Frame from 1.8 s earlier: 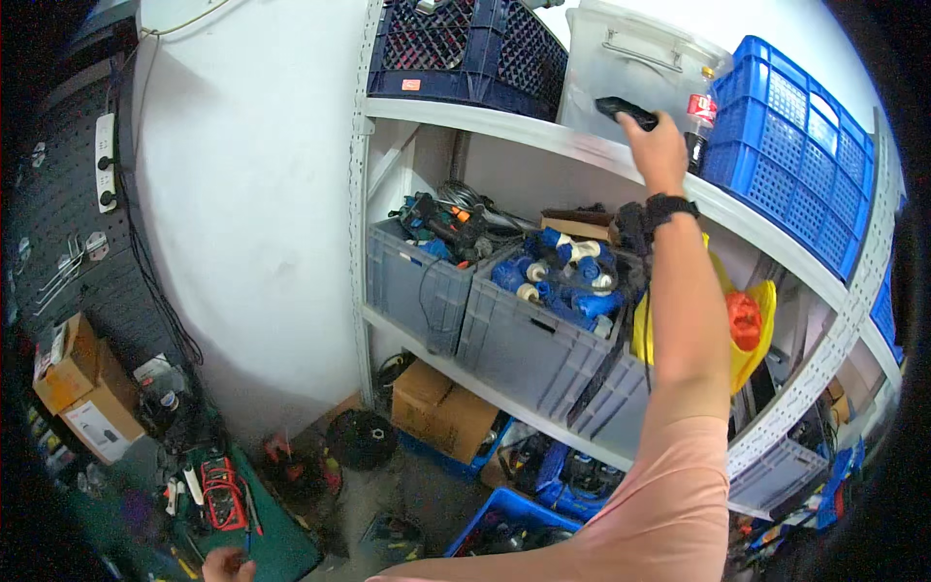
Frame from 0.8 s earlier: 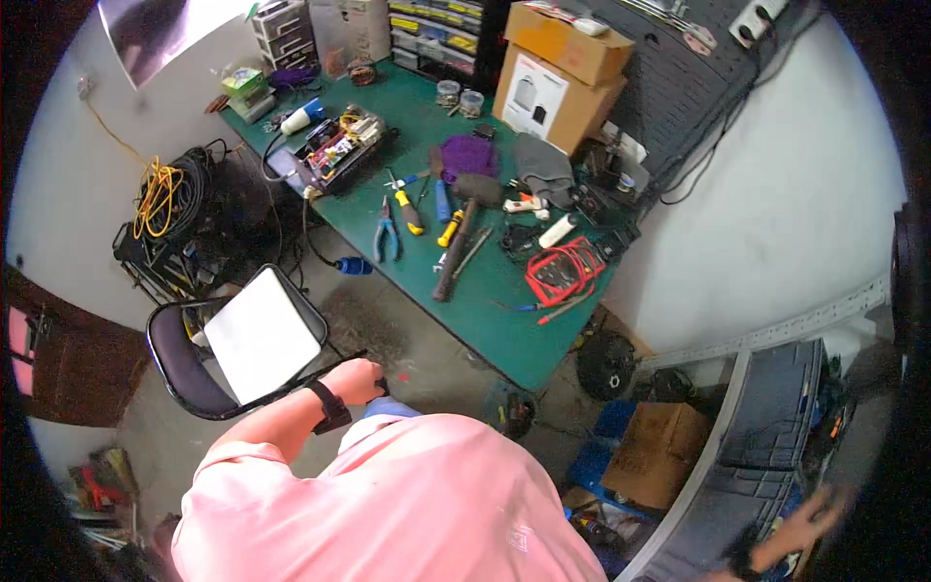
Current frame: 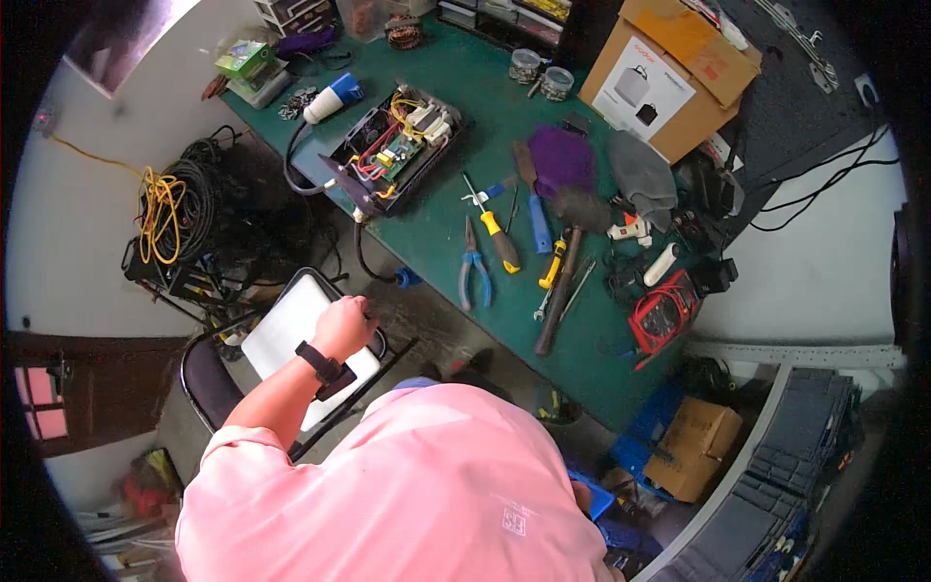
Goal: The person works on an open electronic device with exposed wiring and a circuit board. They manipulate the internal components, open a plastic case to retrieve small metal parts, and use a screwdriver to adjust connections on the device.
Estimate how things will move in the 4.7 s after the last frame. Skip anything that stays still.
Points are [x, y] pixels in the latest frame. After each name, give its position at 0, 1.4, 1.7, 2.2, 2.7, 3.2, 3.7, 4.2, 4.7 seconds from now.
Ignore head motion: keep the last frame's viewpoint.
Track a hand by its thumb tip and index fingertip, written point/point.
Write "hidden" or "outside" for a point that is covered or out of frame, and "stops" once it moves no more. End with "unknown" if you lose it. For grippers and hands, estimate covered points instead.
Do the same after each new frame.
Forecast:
black cable with white tape and blue socket: [359, 255] [359, 255] [359, 255] [359, 255] [359, 255] [359, 255] [372, 236] stops
left hand: [374, 324]/[361, 314] [332, 94]/[329, 93] [322, 119]/[320, 113] [299, 119]/[309, 108] [284, 163]/[287, 156] [298, 185]/[300, 179] [351, 226]/[362, 211] [377, 208]/[383, 207] [375, 209]/[382, 205]
right hand: [556, 486]/[558, 486] [464, 432]/[452, 431] [474, 417]/[464, 416] [470, 406]/[471, 407] [456, 366]/[463, 365] [392, 271]/[399, 261] [356, 247]/[374, 237] [358, 231]/[365, 238] [357, 230]/[367, 239]

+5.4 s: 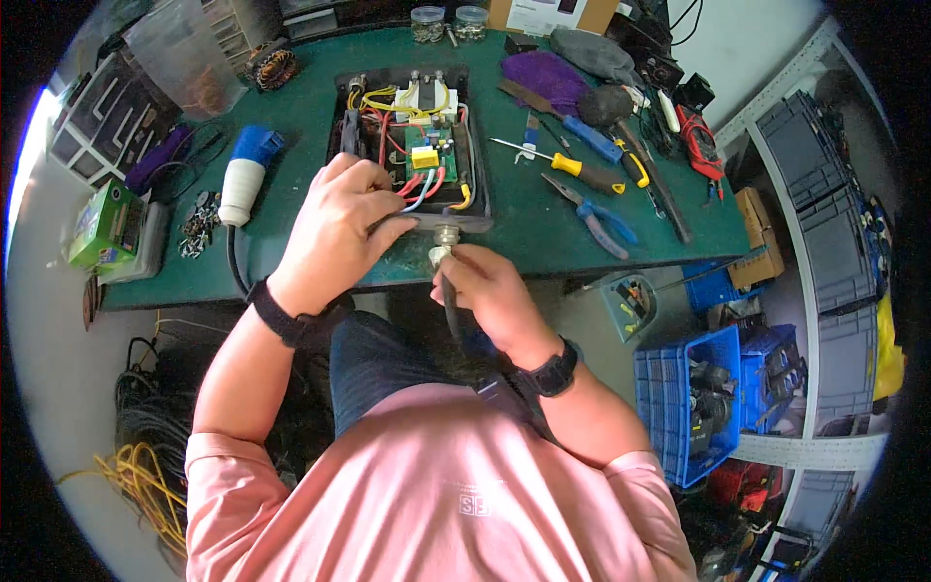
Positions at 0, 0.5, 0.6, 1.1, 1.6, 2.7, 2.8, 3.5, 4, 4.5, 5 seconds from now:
black end panel with cable glands: [415, 221] [419, 224] [421, 224] [422, 225] [407, 226] [407, 211] [406, 211] [392, 222] [394, 234] stops
black cable with white tape and blue socket: [451, 301] [447, 264] [447, 265] [446, 266] [446, 273] [444, 295] [444, 295] [429, 293] [432, 287] stops
left hand: [402, 223]/[394, 201] [412, 218]/[401, 201] [414, 217]/[403, 202] [411, 221]/[401, 206] [442, 297]/[436, 290] [447, 305]/[436, 296] [449, 304]/[436, 297] [436, 302]/[424, 300] stops
right hand: [445, 258]/[437, 270] [446, 259]/[447, 283] [447, 260]/[450, 275] [444, 265]/[442, 278] [450, 291]/[459, 272] [480, 225]/[480, 222] [480, 225]/[480, 223] [466, 230]/[465, 227] [500, 125]/[497, 117] [468, 117]/[468, 118] [467, 114]/[468, 116]

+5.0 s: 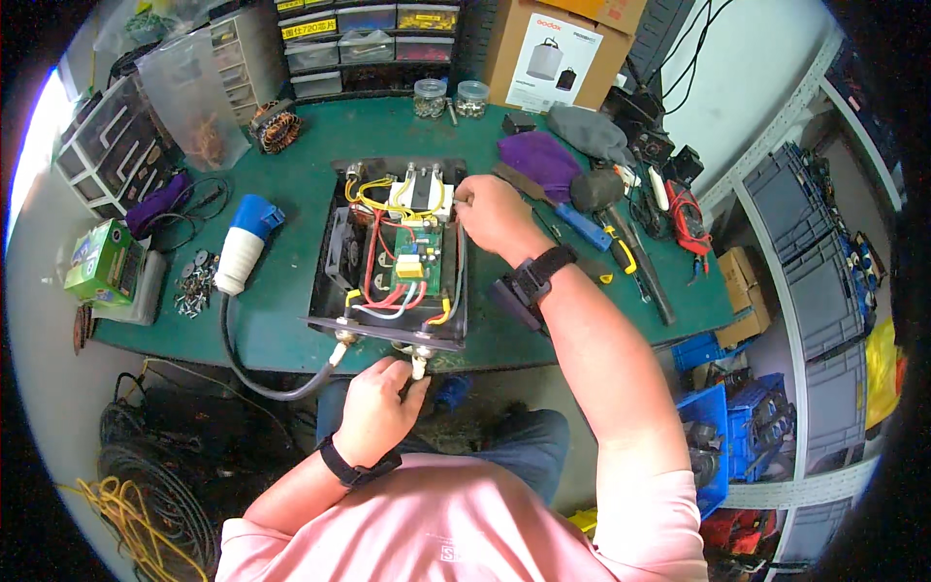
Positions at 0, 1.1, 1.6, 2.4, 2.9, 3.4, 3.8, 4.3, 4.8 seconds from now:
green circuit board: [417, 258] [417, 258] [417, 258] [417, 258] [417, 258] [417, 258] [417, 258] [415, 253] [393, 243]
black cable with white tape and blue socket: [417, 374] [415, 397] stops
left hand: [425, 383]/[411, 381] [332, 364]/[317, 358] [338, 353]/[322, 346] [310, 347]/[299, 338] [297, 341]/[284, 323] [313, 331]/[304, 308] [345, 359]/[334, 319] stops
right hand: [459, 205]/[460, 205] [458, 357]/[463, 336] [460, 357]/[463, 340] [461, 353]/[461, 343] [459, 354]/[459, 344] [461, 363]/[461, 345] [451, 249]/[457, 236] [443, 236]/[440, 229] [404, 202]/[409, 214]

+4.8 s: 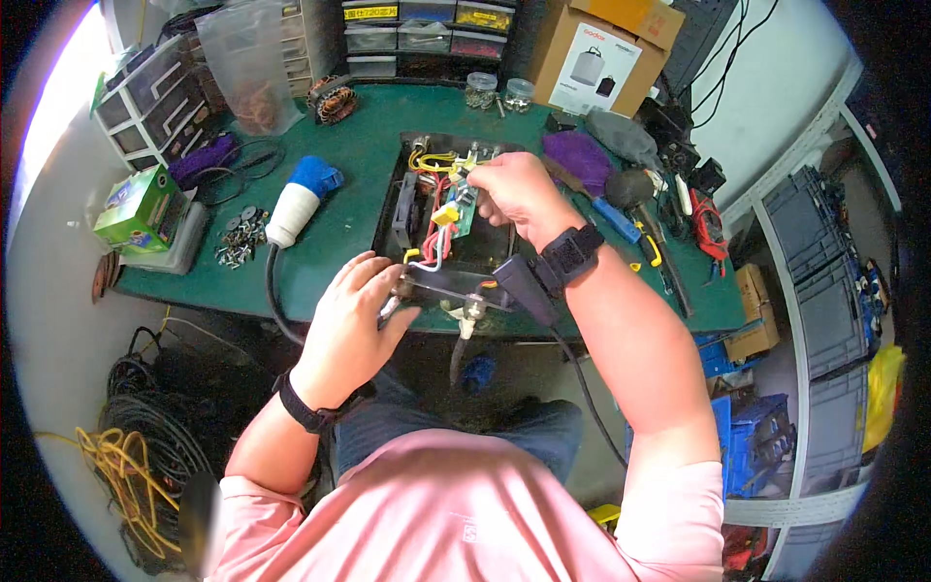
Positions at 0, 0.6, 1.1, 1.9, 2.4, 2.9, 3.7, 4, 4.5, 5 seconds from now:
green circuit board: [457, 208] [450, 187] [427, 187] [439, 190] [422, 192] [423, 189] [419, 188] [420, 188] [418, 190] [448, 205]
left hand: [408, 310]/[399, 265] [429, 209]/[408, 197] [405, 196]/[397, 207] [415, 209]/[393, 207] [399, 196]/[387, 210] [400, 191]/[393, 206] [394, 184]/[390, 203] [395, 187]/[390, 204] [396, 190]/[389, 205] [416, 245]/[417, 203]
right hand: [466, 175]/[469, 186] [479, 184]/[467, 180] [562, 326]/[556, 308] [571, 312]/[566, 301] stops

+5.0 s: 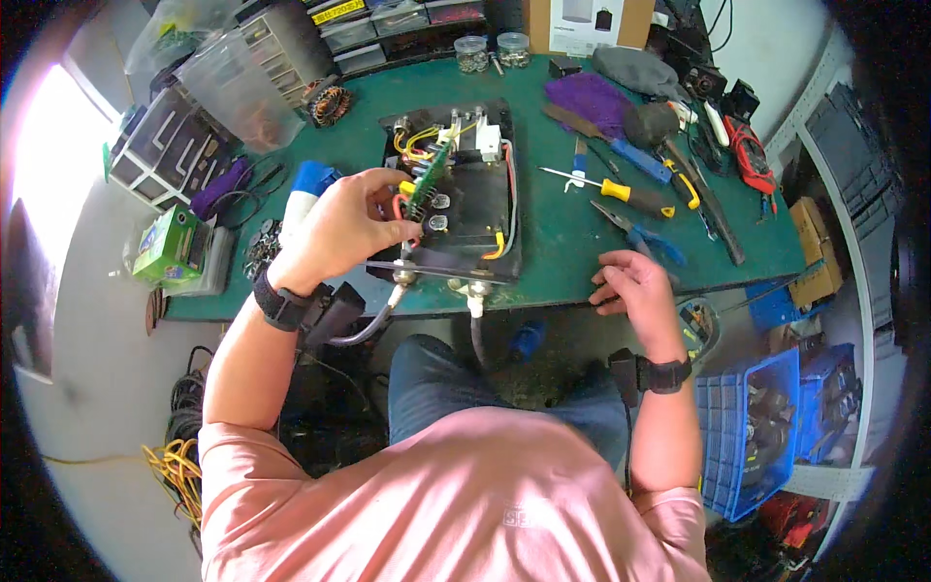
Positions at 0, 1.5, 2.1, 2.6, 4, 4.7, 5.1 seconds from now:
cable with blue and white plug: [330, 340] [282, 289] [282, 305] stops
left hand: [409, 227]/[405, 185] [412, 298]/[398, 298] [414, 299]/[402, 312] [416, 300]/[405, 307] [413, 300]/[400, 306] [353, 292]/[340, 299] [361, 285]/[348, 292]
right hand: [607, 268]/[601, 259] [464, 299]/[477, 275] [454, 262]/[476, 266] [464, 284]/[470, 280] [510, 294]/[517, 270] [597, 298]/[605, 286] [594, 305]/[603, 290]

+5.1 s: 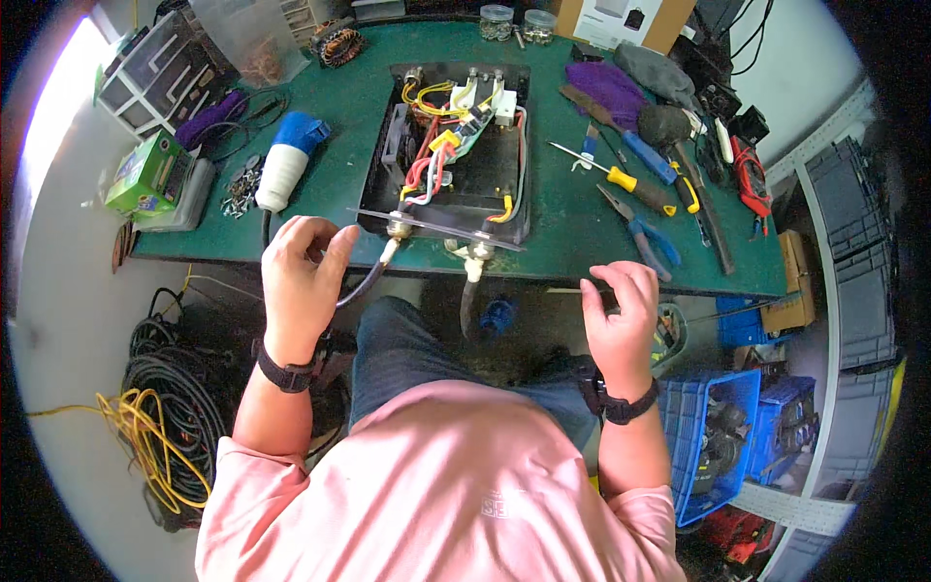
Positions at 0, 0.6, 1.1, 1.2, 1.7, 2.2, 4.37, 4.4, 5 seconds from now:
green circuit board: [463, 134] [463, 134] [463, 134] [463, 134] [453, 145] [459, 135] [394, 126] [402, 125] [393, 121]
left hand: [349, 232]/[333, 238] [366, 215]/[343, 177] [404, 247]/[384, 191] [405, 246]/[386, 193] [410, 243]/[400, 207] [413, 241]/[400, 210] [360, 166]/[378, 128] [361, 165]/[379, 126] [355, 160]/[373, 126]
right hand: [587, 286]/[600, 272] [586, 283]/[598, 269] [506, 172]/[494, 126] [508, 129]/[511, 104] [464, 128]/[466, 147] [486, 130]/[467, 124] [628, 192]/[618, 170] [672, 196]/[665, 173] [696, 230]/[694, 232]

